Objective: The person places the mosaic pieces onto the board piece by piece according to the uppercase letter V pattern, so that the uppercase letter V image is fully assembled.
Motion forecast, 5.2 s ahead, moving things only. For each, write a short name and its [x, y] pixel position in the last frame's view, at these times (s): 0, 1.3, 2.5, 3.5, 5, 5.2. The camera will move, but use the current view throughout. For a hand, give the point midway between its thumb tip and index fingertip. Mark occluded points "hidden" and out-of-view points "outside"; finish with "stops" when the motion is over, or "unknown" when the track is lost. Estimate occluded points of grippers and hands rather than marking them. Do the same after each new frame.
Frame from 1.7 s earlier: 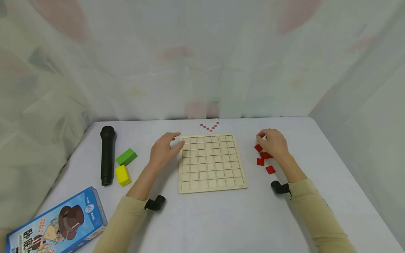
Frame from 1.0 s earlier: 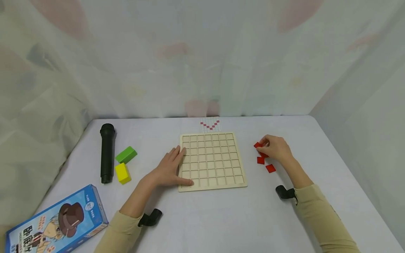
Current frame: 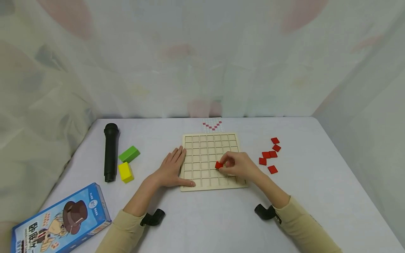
red square mosaic tile: [219, 165] [214, 173] stops
red square mosaic tile: [263, 162] [263, 162] [259, 162] [239, 158] [204, 166] [205, 165]
right hand: [216, 169] [221, 167] [255, 164] [236, 160] [203, 165] [209, 162]

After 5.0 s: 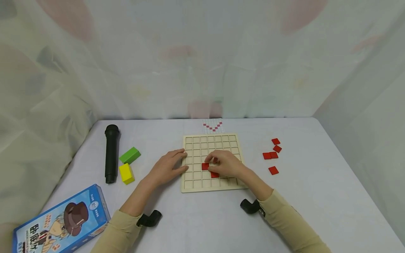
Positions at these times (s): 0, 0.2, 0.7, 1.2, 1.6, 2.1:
red square mosaic tile: [266, 156] [266, 156] [267, 156] [267, 155] [262, 156] [249, 155]
right hand: [203, 166] [210, 163] [246, 157] [264, 156] [259, 157] [244, 156]

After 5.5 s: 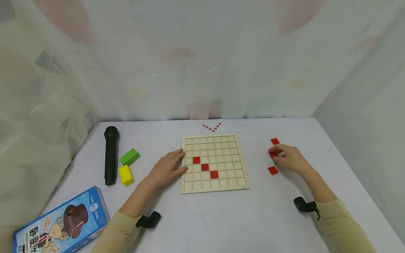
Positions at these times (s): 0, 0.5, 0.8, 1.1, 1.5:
red square mosaic tile: [273, 155] [270, 156] [264, 156] [251, 154] [238, 152]
right hand: [268, 155] [266, 157] [260, 157] [247, 155] [232, 154]

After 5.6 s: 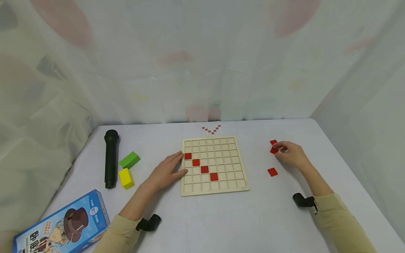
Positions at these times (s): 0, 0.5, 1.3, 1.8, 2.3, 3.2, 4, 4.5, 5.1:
red square mosaic tile: [274, 150] [273, 151] [238, 158] [224, 165] [221, 168] stops
red square mosaic tile: [273, 171] [273, 171] [273, 171] [273, 171] [273, 171] hidden [272, 172] [268, 169] [249, 163]
right hand: [272, 151] [271, 151] [235, 159] [220, 165] [217, 168] [237, 164] [269, 172] [265, 170] [246, 163]

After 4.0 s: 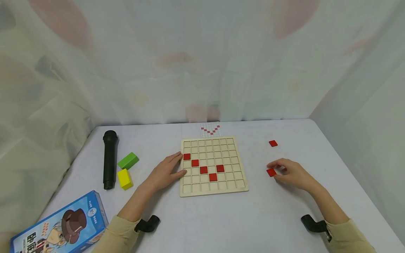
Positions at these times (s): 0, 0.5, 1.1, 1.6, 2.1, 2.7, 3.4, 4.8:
red square mosaic tile: [271, 172] [267, 169] [248, 163] [230, 161] [227, 160] stops
red square mosaic tile: [273, 143] [273, 143] [273, 143] [273, 143] [273, 143] [273, 143] [272, 144] [249, 147]
right hand: [268, 173] [264, 171] [245, 164] [226, 161] [223, 161] [247, 147] [270, 145] [248, 148]

